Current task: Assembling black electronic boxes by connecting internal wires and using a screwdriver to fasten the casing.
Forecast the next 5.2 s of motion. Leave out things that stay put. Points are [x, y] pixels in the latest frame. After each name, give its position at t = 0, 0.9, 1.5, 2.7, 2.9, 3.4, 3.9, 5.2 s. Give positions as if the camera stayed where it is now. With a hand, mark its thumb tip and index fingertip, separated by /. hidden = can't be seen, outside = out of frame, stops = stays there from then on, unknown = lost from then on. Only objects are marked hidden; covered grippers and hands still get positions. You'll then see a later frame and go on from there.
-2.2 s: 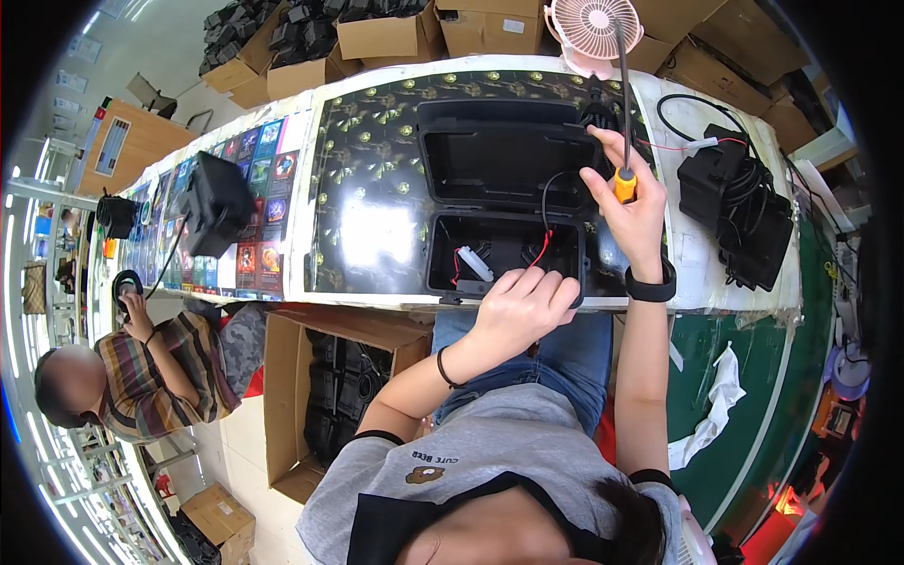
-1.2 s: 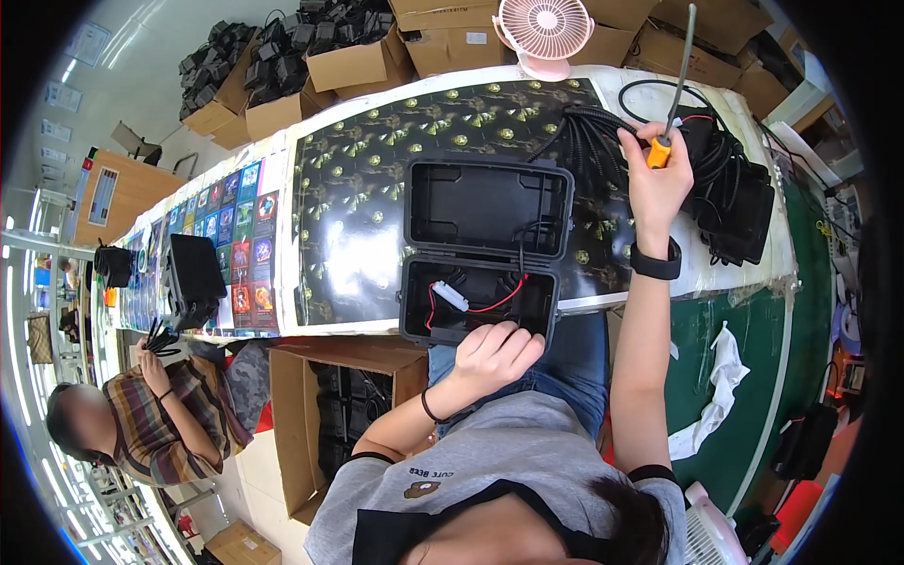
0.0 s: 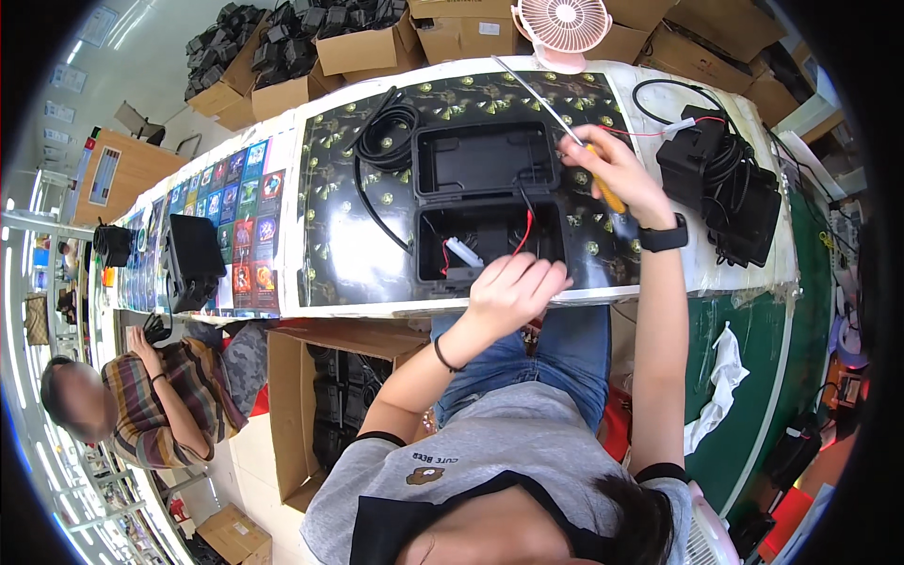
yellow-handled screwdriver: [579, 147] [649, 202] [616, 211] [594, 191] [592, 180] [590, 179] [583, 159] [510, 191]
black hinged electronic box: [489, 206] [496, 215] [486, 219] [487, 209] [489, 208] [494, 186] [491, 183] [485, 173]
left hand: [564, 278]/[554, 272] [489, 289]/[448, 285] [452, 281]/[431, 283] [444, 264]/[428, 242] [454, 256]/[433, 223] [469, 229]/[432, 174] [467, 227]/[422, 156] [461, 209]/[448, 174]
right hand: [567, 145]/[567, 146] [583, 207]/[618, 211] [557, 244]/[583, 196] [554, 216]/[577, 171] [554, 199]/[575, 154] [562, 192]/[572, 183] [556, 180]/[558, 146] [520, 211]/[550, 170]

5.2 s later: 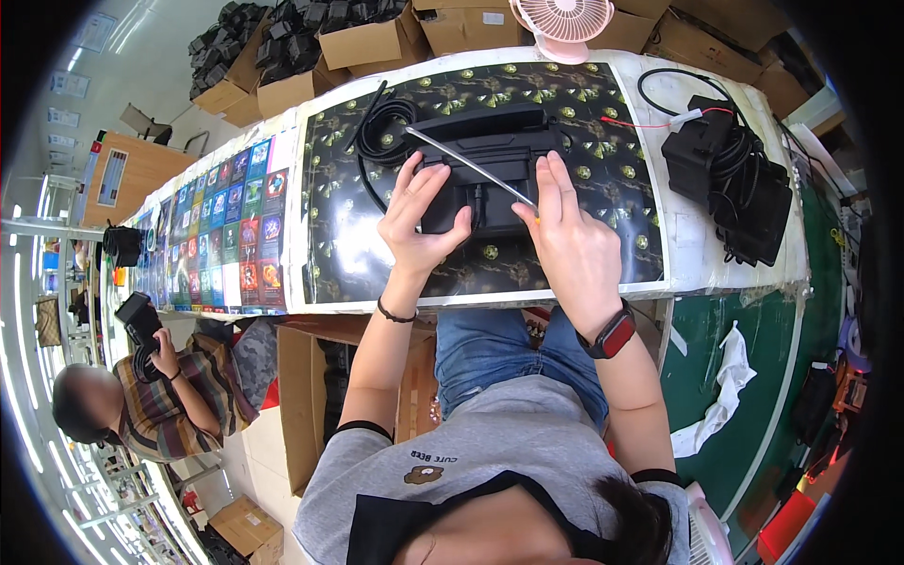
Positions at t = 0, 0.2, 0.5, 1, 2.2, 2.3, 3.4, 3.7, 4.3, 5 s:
yellow-handled screwdriver: [508, 188] [506, 193] [505, 198] [593, 193] [531, 198] [530, 198] [506, 224] [502, 246] [619, 191] [619, 182]
black hinged electronic box: [483, 169] [480, 173] [476, 173] [482, 152] [459, 130] [458, 130] [452, 132] [452, 136] [449, 206] [491, 249]
left hand: [461, 206]/[446, 172] [460, 207]/[448, 176] [459, 213]/[442, 178] [482, 177]/[483, 146] [434, 155]/[397, 123] [435, 158]/[402, 125] [437, 172]/[407, 142] [431, 186]/[401, 154] [409, 258]/[384, 230] [436, 293]/[417, 255]
right hand: [520, 207]/[550, 165] [516, 212]/[549, 166] [514, 215]/[542, 168] [573, 218]/[589, 185] [559, 245]/[544, 196] [559, 245]/[543, 197] [526, 269]/[518, 224] [512, 279]/[502, 236] [583, 202]/[595, 200] [556, 197]/[593, 197]

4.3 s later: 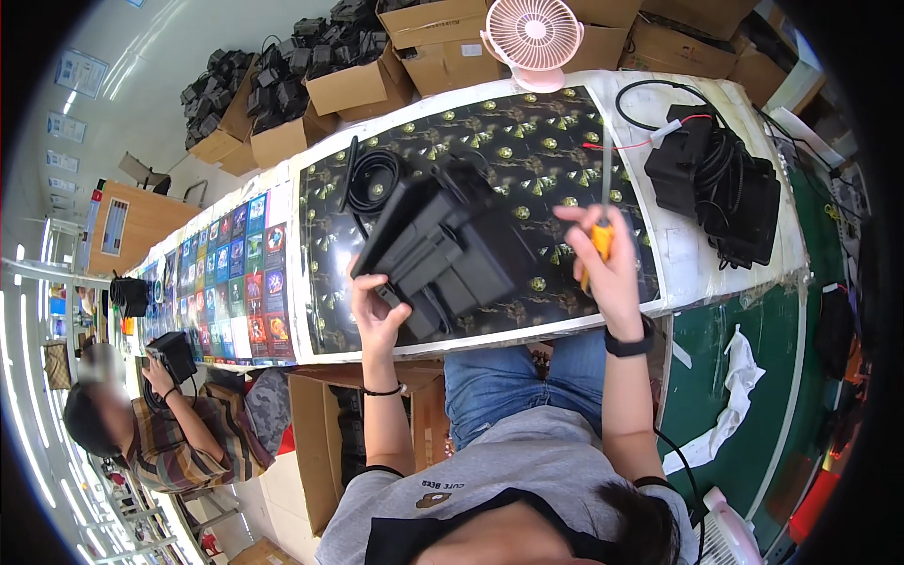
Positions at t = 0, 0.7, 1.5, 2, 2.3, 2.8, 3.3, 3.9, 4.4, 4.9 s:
yellow-handled screwdriver: [605, 219] [603, 211] [622, 202] [637, 195] [694, 169] [696, 172] [591, 286] [589, 215] [594, 236] [605, 243]
black hinged electronic box: [444, 251] [481, 293] [503, 293] [552, 272] [522, 212] [325, 211] [325, 226] stops
black hinged electronic box: [713, 184] [713, 184] [713, 184] [713, 184] [713, 184] [709, 185] [533, 233] [503, 243] [501, 254] [504, 250]
coiled black cable: [720, 169] [720, 169] [720, 169] [720, 169] [720, 169] [715, 171] [511, 245] [481, 261] [404, 235] [356, 225]
white connector with red wires: [665, 130] [665, 130] [665, 130] [665, 130] [665, 130] [653, 134] [425, 290] [507, 342] [483, 349] [483, 348]
left hand: [409, 305]/[383, 280] [436, 339]/[415, 303] [421, 334]/[413, 291] [474, 341]/[439, 315] [465, 256]/[443, 225] [305, 246]/[282, 239] [397, 246]/[382, 220] [471, 296]/[446, 262] [398, 274]/[385, 268] [337, 245]/[313, 243]
right hand: [570, 235]/[583, 231] [544, 234]/[579, 229] [553, 250]/[593, 236] [568, 210]/[605, 214] [663, 168]/[680, 185] [663, 175]/[681, 187] [556, 314]/[592, 312] [564, 254]/[582, 241] [558, 279]/[581, 261] [565, 283]/[588, 264]

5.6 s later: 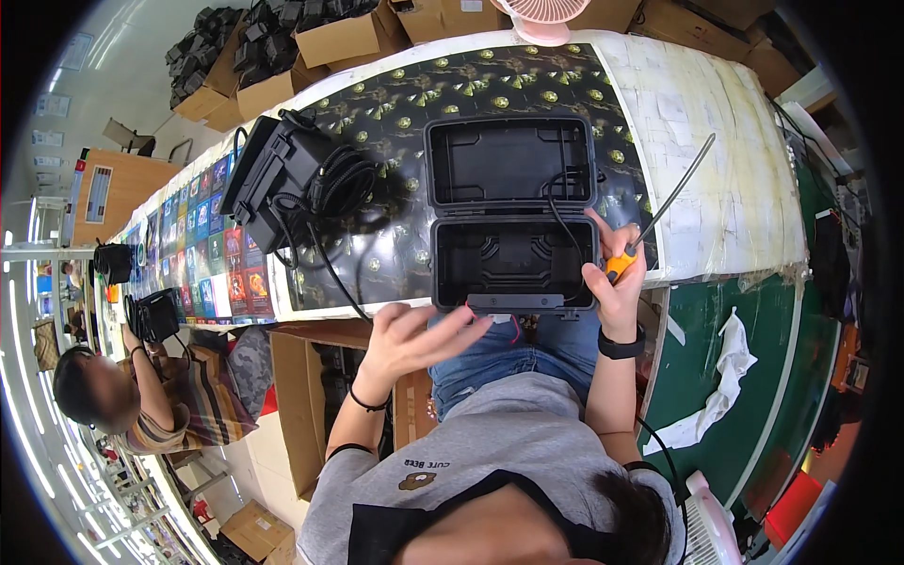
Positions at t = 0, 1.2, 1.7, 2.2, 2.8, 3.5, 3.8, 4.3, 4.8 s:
yellow-handled screwdriver: [638, 240] [633, 221] [633, 225] [643, 189] [660, 171] [662, 176] [664, 178] [664, 250] [655, 235]
black hinged electronic box: [513, 216] [509, 211] [511, 211] [510, 215] [515, 213] [519, 213] [504, 196] [490, 213] [484, 217]
white connector with red wires: [497, 319] [405, 240] [470, 240] [471, 248] [473, 257] [473, 257] [458, 240] hidden hidden
left hand: [457, 314]/[489, 317] [435, 267]/[423, 205] [448, 253]/[469, 210] [510, 316]/[492, 284] [477, 311]/[479, 305] [475, 310]/[469, 277] [465, 272]/[440, 231] [453, 250]/[411, 237] [455, 268]/[410, 213]
right hand: [582, 267]/[614, 247] [581, 259]/[607, 238] [580, 258]/[610, 241] [590, 201]/[614, 191] [593, 179]/[632, 182] [593, 181]/[633, 188] [583, 190]/[629, 190] [578, 246]/[613, 258] [571, 231]/[604, 245]

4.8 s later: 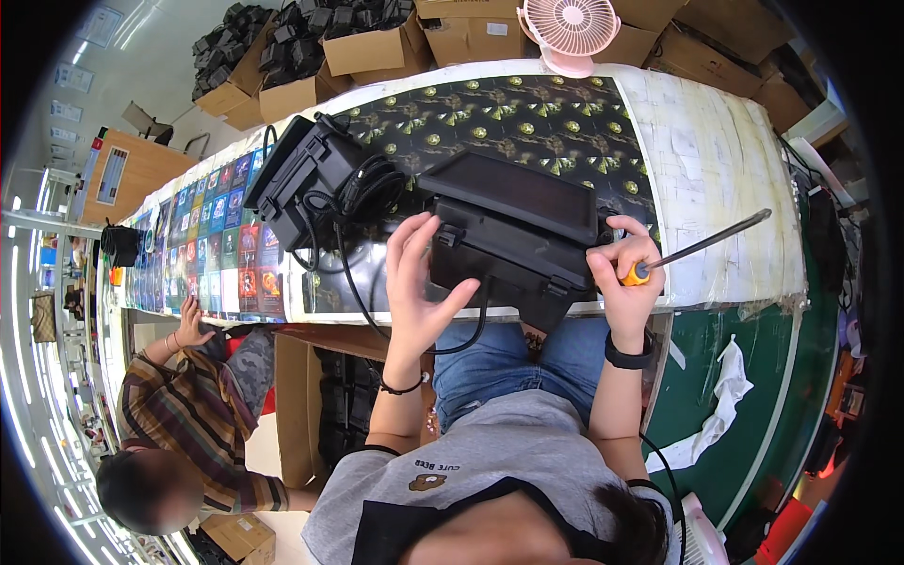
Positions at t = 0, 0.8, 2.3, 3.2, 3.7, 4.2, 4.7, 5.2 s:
yellow-handled screwdriver: [664, 261] [617, 235] [603, 165] [588, 236] [568, 227] [552, 225] [552, 251] [535, 253]
black hinged electronic box: [511, 234] [516, 223] [515, 197] [506, 131] [502, 131] [491, 133] stops
left hand: [475, 282]/[436, 226] [496, 280]/[455, 222] [489, 243]/[463, 197] [511, 143]/[502, 93] [467, 125]/[452, 91] [474, 160]/[428, 123] [480, 175]/[434, 135] [478, 179]/[433, 140]
right hand: [586, 255]/[617, 269] [574, 257]/[592, 239] [563, 189]/[585, 174] [597, 280]/[609, 240] [583, 265]/[584, 230] [566, 268]/[566, 231] [568, 276]/[546, 248] [542, 290]/[547, 251]

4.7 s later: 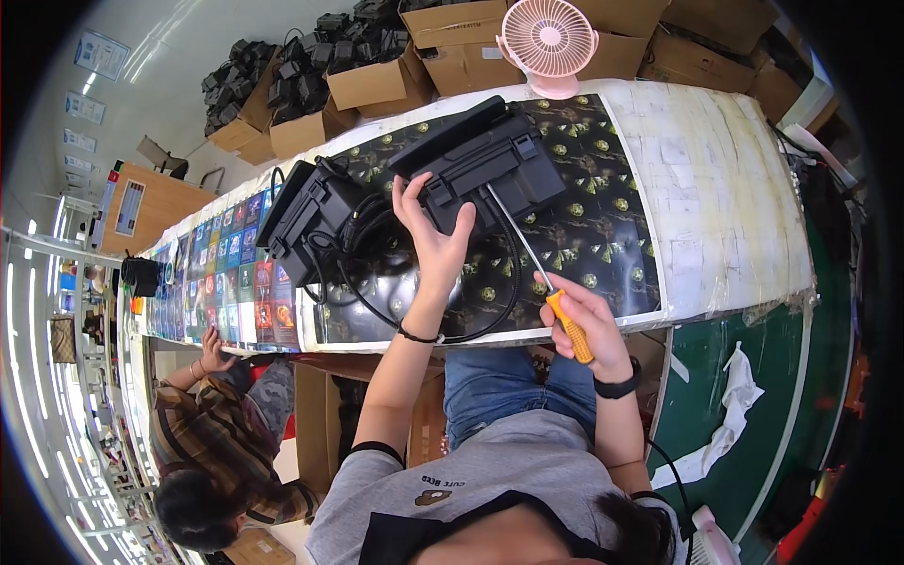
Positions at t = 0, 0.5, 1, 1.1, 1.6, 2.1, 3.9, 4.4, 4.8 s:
yellow-handled screwdriver: [544, 275] [527, 278] [518, 288] [520, 294] [664, 268] [663, 250] [824, 181] [833, 211] [837, 234]
black hinged electronic box: [480, 167] [481, 170] [480, 177] [480, 179] [489, 235] [513, 292] [439, 246] [445, 239] [454, 218]
left hand: [471, 208]/[425, 173] [470, 211]/[425, 177] [465, 217]/[424, 181] [464, 220]/[423, 184] [457, 272]/[417, 230] [441, 304]/[444, 246] [424, 297]/[380, 281] [427, 285]/[385, 258] [438, 253]/[394, 221]
right hand: [560, 299]/[539, 273] [537, 314]/[538, 276] [525, 323]/[520, 290] [530, 324]/[516, 295] [615, 280]/[637, 274] [592, 282]/[627, 276] [807, 189]/[810, 176] unknown

